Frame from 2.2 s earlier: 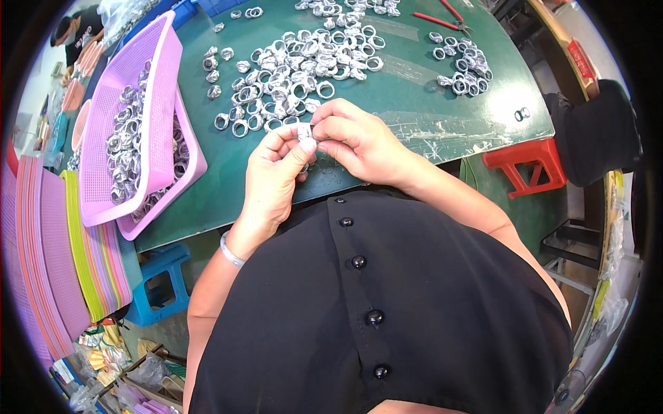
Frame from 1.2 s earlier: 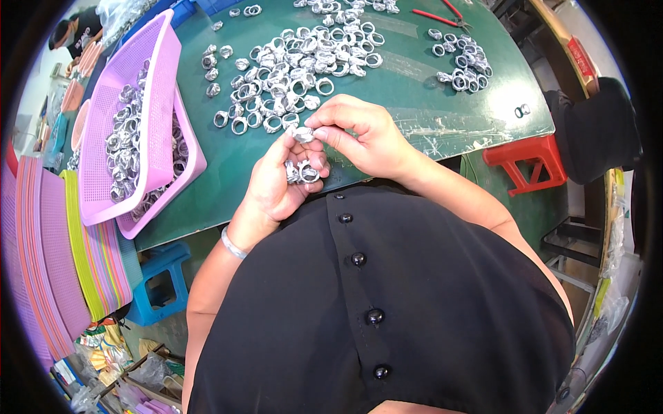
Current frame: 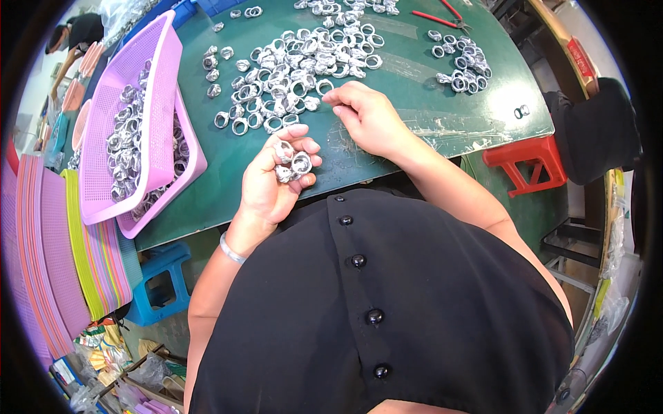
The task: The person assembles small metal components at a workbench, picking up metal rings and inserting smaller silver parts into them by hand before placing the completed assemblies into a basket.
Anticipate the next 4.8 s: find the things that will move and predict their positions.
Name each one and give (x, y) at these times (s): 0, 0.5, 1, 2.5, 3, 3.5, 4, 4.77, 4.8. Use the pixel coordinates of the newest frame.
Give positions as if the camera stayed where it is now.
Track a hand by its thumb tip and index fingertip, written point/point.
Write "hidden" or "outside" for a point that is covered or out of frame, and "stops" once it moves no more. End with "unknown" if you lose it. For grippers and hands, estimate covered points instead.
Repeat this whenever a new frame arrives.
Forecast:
bunch of silver rings: (293, 169) (293, 172) (292, 172) (302, 178) (303, 179) (305, 177) (302, 175) hidden hidden
silver ring: (284, 152) (274, 162) (280, 158) (294, 166) (295, 167) hidden hidden hidden hidden
silver ring: (312, 103) (313, 101) (313, 117) (307, 138) (308, 138) (315, 136) (312, 142) hidden hidden
left hand: (286, 147)/(303, 132) (278, 156)/(295, 132) (281, 152)/(294, 140) (287, 129)/(314, 142) (290, 128)/(314, 145) (301, 137)/(316, 141) (298, 139)/(314, 133) (113, 105)/(99, 90) (116, 106)/(102, 90)
right hand: (336, 108)/(328, 99) (319, 103)/(317, 99) (320, 117)/(318, 119) (321, 142)/(323, 129) (326, 132)/(321, 128) (330, 129)/(317, 124) (341, 134)/(312, 129) (324, 99)/(327, 80) (324, 99)/(328, 80)

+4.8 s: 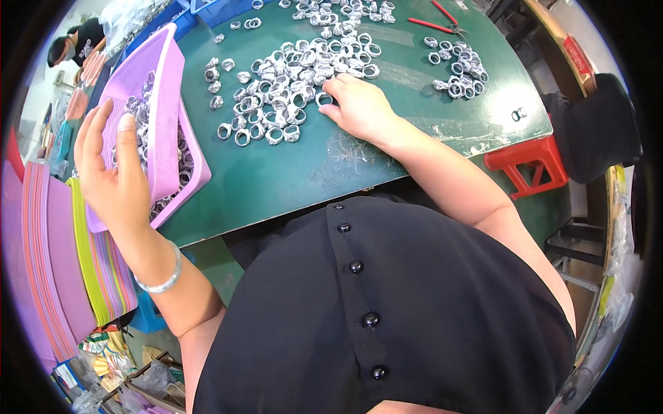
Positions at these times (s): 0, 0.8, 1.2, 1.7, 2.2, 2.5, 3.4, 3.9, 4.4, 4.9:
silver ring: (324, 99) (305, 136) (298, 140) (298, 142) (299, 144) (289, 163) (294, 168) (298, 171) (298, 170) (285, 161)
silver ring: hidden hidden hidden (306, 93) (306, 93) (310, 91) (295, 139) (298, 143) (301, 142) (307, 143)
left hand: (122, 120)/(107, 103) (290, 138)/(305, 131) (280, 134)/(304, 139) (282, 130)/(307, 146) (280, 134)/(300, 145) (274, 142)/(291, 144) (280, 138)/(300, 141) (280, 140)/(308, 143) (286, 138)/(308, 145) (312, 155)/(300, 139)
right hand: (324, 109)/(327, 91) (311, 151)/(306, 127) (317, 146)/(310, 128) (318, 145)/(315, 140) (319, 145)/(319, 140) (313, 102)/(315, 90) (315, 147)/(311, 126) (315, 145)/(315, 131) (319, 135)/(314, 133) (323, 148)/(309, 135)

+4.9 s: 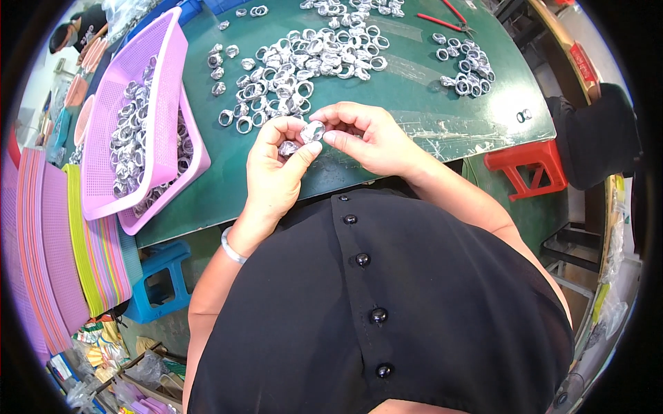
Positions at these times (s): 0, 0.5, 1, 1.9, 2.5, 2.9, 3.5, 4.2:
silver ring: (313, 131) (289, 148) hidden hidden hidden hidden hidden hidden
silver ring: hidden hidden (314, 99) (312, 133) (315, 131) (311, 134) (309, 148) (289, 156)
left hand: (317, 144)/(305, 128) (279, 137)/(291, 130) (287, 130)/(300, 132) (324, 148)/(313, 121) (319, 148)/(311, 117) (312, 148)/(314, 127) (306, 160)/(312, 131) (272, 141)/(288, 136)
right hand: (329, 137)/(314, 124) (317, 93)/(318, 80) (315, 98)/(313, 96) (333, 144)/(310, 113) (329, 142)/(316, 102) (330, 140)/(319, 103) (340, 129)/(331, 108) (319, 94)/(318, 85)

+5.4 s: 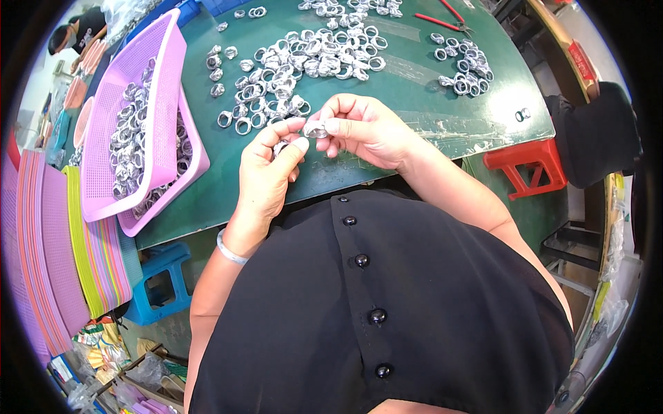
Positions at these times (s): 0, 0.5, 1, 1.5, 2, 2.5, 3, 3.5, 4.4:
silver ring: (316, 128) (317, 134) (318, 131) (301, 138) (291, 142) (326, 150) (447, 84) (437, 87) (437, 87)
silver ring: (376, 63) (376, 63) (376, 63) (376, 63) (376, 63) (376, 63) (376, 63) (376, 63) (327, 136)
left hand: (304, 140)/(303, 124) (298, 144)/(303, 136) (302, 141)/(309, 139) (291, 135)/(308, 133) (283, 142)/(305, 138) (309, 141)/(317, 147) (224, 138)/(240, 116) (115, 117)/(112, 99) (315, 132)/(322, 141)
right hand: (329, 119)/(323, 123) (329, 140)/(321, 123) (329, 133)/(317, 120) (328, 144)/(316, 120) (333, 136)/(325, 123) (333, 164)/(316, 136) (441, 91)/(443, 79) (387, 75)/(379, 56) (342, 148)/(333, 112)

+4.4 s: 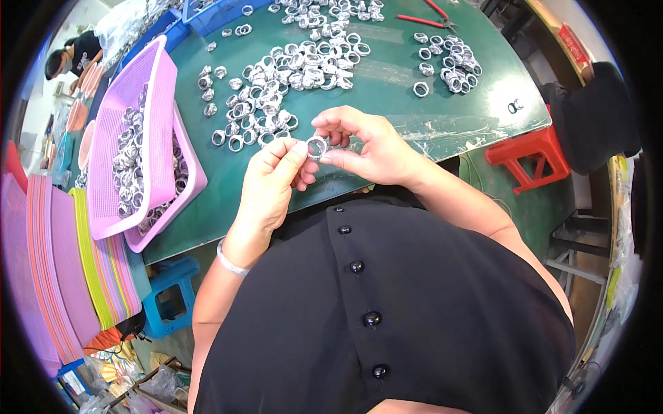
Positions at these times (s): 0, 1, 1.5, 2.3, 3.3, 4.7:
silver ring: (345, 83) (345, 83) (345, 83) (345, 83) (301, 141) (303, 146)
left hand: (301, 145)/(310, 153) (310, 149)/(316, 146) (303, 144)/(310, 146) (297, 155)/(303, 153) (288, 141)/(307, 139) (286, 136)/(310, 155)
right hand: (329, 158)/(317, 124) (334, 131)/(321, 138) (326, 139)/(316, 143) (372, 84)/(375, 71) (317, 153)/(313, 134) (318, 151)/(308, 142)

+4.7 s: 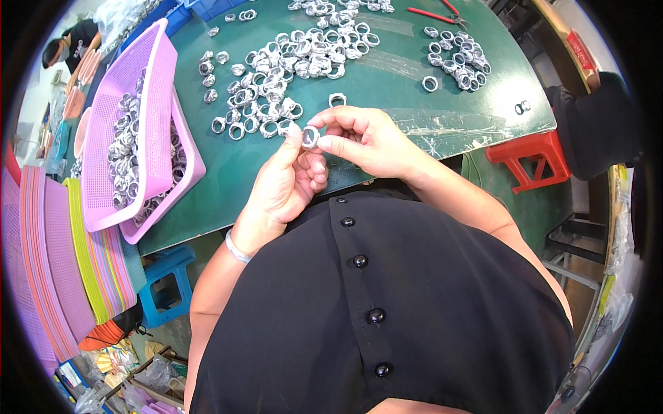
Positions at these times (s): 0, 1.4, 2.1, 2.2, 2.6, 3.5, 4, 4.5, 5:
silver ring: (309, 137) (299, 151) (293, 157) (291, 158) (287, 161) (294, 165) (298, 168) (294, 168) (275, 181)
silver ring: (337, 100) (337, 100) (316, 136) (315, 136) (316, 137) (312, 140) (304, 138) (296, 155) hidden
left hand: (290, 126)/(314, 146) (306, 152)/(306, 132) (323, 147)/(317, 133) (319, 150)/(316, 134) (313, 149)/(310, 124) (308, 144)/(313, 125) (291, 142)/(311, 122) (274, 139)/(304, 135) (272, 144)/(285, 147)
right hand: (323, 143)/(313, 133) (344, 110)/(344, 87) (331, 146)/(317, 110) (332, 144)/(317, 112) (332, 142)/(325, 131) (328, 150)/(324, 116) (334, 137)/(326, 119) (332, 124)/(325, 106) (292, 115)/(290, 93)

